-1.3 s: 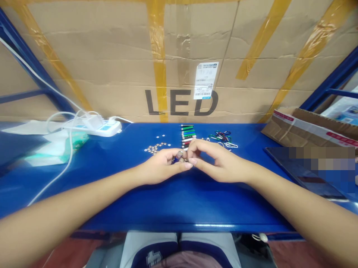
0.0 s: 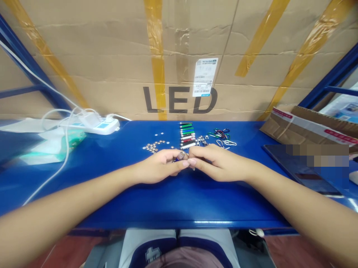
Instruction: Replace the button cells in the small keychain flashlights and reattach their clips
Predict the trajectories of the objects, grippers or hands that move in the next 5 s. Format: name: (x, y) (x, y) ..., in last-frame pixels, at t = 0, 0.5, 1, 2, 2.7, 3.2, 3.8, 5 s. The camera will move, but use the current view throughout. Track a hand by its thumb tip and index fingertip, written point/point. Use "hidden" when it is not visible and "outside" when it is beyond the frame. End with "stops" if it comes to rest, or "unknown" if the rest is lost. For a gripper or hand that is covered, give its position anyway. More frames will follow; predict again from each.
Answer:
blue keychain flashlight: (181, 157) (183, 161) (181, 170) (180, 157) (183, 151) (189, 147) (201, 155) (254, 147)
silver flashlight end cap: (187, 157) (189, 158) (189, 165) (187, 152) hidden hidden hidden hidden
left hand: (192, 163)/(183, 168) (190, 156)/(192, 170) (192, 163)/(192, 177) (186, 158)/(187, 163) (181, 155)/(190, 146) (181, 154)/(183, 144) (181, 160)/(182, 158) (180, 157)/(181, 158)
right hand: (189, 163)/(196, 169) (191, 156)/(198, 167) (194, 163)/(197, 175) (185, 150)/(193, 162) (186, 156)/(185, 151) (196, 146)/(195, 147) (211, 157)/(211, 158) (223, 139)/(223, 141)

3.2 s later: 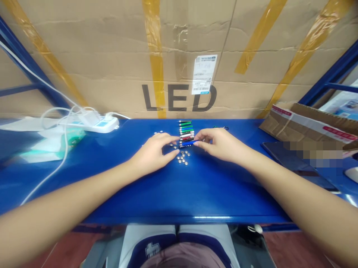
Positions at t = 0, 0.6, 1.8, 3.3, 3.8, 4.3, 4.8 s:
blue keychain flashlight: (187, 144) (199, 152) (250, 144) stops
silver keychain flashlight: (186, 144) (186, 144) (186, 144) (179, 144) (180, 149) (181, 154) (180, 153)
left hand: (180, 151)/(182, 141) (180, 157)/(181, 156) (179, 154)/(179, 155) (181, 148)/(183, 147) (184, 153)/(187, 150) (184, 155)/(190, 153) (186, 158)/(190, 155)
right hand: (195, 143)/(194, 145) (209, 155)/(209, 155) (221, 137)/(221, 138) (188, 154)/(189, 149) (191, 156)/(190, 156) (192, 155)/(192, 156) (191, 143)/(190, 140)

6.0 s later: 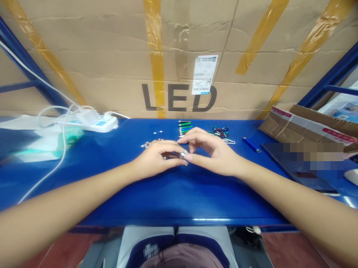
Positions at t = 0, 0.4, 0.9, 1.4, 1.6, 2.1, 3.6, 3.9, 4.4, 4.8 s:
silver keychain flashlight: (182, 155) (183, 154) (184, 152) (184, 151) (182, 148) (182, 148) (183, 149) (183, 149) (182, 145) (182, 144)
left hand: (186, 163)/(188, 159) (187, 162)/(189, 157) (187, 162)/(188, 156) (187, 160)/(189, 156) (186, 156)/(186, 152) (186, 156)/(187, 154) (186, 158)/(188, 151) (187, 156)/(187, 151) (185, 153)/(187, 147) (184, 151)/(187, 145)
right hand: (186, 156)/(179, 145) (188, 153)/(184, 152) (190, 153)/(189, 155) (191, 153)/(190, 152) (191, 148)/(191, 145) (189, 146)/(186, 146) (192, 143)/(183, 139) (187, 158)/(182, 154) (189, 157)/(189, 157) (190, 156)/(189, 156)

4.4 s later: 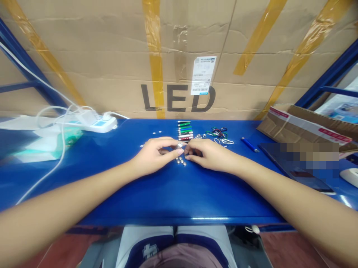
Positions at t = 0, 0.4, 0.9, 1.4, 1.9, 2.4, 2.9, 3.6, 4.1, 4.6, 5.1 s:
silver keychain flashlight: (181, 145) (181, 144) (181, 145) (180, 145) (181, 145) (181, 147) (181, 148) (183, 154) (174, 138) stops
left hand: (184, 153)/(185, 147) (183, 151)/(185, 145) (183, 152)/(185, 147) (183, 152)/(184, 149) (184, 153)/(187, 150) (185, 154)/(186, 153) (185, 156)/(187, 154) (186, 160)/(188, 157) (179, 142)/(178, 140) stops
right hand: (188, 157)/(188, 157) (189, 156)/(188, 156) (190, 155)/(190, 156) (187, 144)/(187, 142) (187, 145)/(182, 144) (187, 145)/(183, 140) (184, 151)/(182, 147) (184, 152)/(183, 151) (186, 148)/(176, 144) (181, 153)/(174, 150) (193, 146)/(186, 142)

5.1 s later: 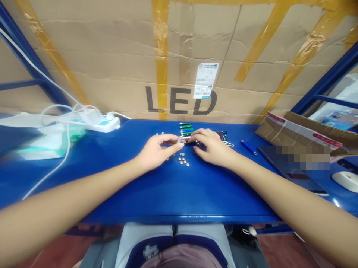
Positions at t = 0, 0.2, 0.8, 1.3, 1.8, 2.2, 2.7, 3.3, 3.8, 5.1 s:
silver keychain flashlight: (181, 140) (181, 141) (181, 142) (185, 145) (186, 146) (186, 148) (187, 149) (187, 152) (189, 157) (190, 152)
silver flashlight end cap: hidden (198, 142) (196, 140) (190, 146) (188, 144) (188, 145) (190, 147) (191, 150) (191, 158) (193, 152)
left hand: (185, 145)/(182, 143) (185, 145)/(183, 143) (186, 146)/(183, 145) (188, 151)/(186, 148) (188, 152)/(187, 150) (189, 155)/(188, 153) (188, 154)/(190, 153) (188, 156)/(192, 155) (189, 159)/(190, 165) (184, 158)/(190, 156)
right hand: (196, 147)/(189, 143) (200, 146)/(197, 141) (195, 140)/(198, 139) (190, 149)/(190, 146) (191, 146)/(185, 142) (192, 145)/(188, 146) (193, 148)/(191, 144) (192, 150)/(192, 145) (194, 159)/(194, 164) (191, 150)/(196, 161)

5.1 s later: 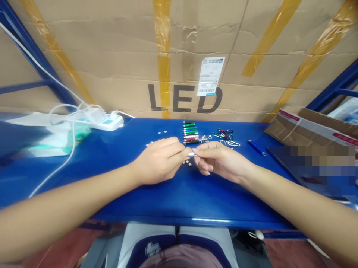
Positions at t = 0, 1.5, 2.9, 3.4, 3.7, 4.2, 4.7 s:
silver keychain flashlight: (190, 153) (188, 151) (248, 143) (255, 146) stops
black keychain flashlight: (191, 142) (191, 142) (191, 142) (195, 143) (195, 146) (192, 146) (184, 147)
left hand: (185, 158)/(191, 156) (192, 153)/(189, 155) (181, 151)/(185, 149) (181, 150)/(184, 150) (181, 151)/(184, 150) (183, 150)/(185, 148) (188, 150)/(186, 148)
right hand: (192, 150)/(198, 162) (192, 151)/(193, 151) (253, 147)/(256, 152) (201, 144)/(197, 140) (199, 145)/(198, 145) (197, 146)/(196, 146) (190, 153)/(190, 142)

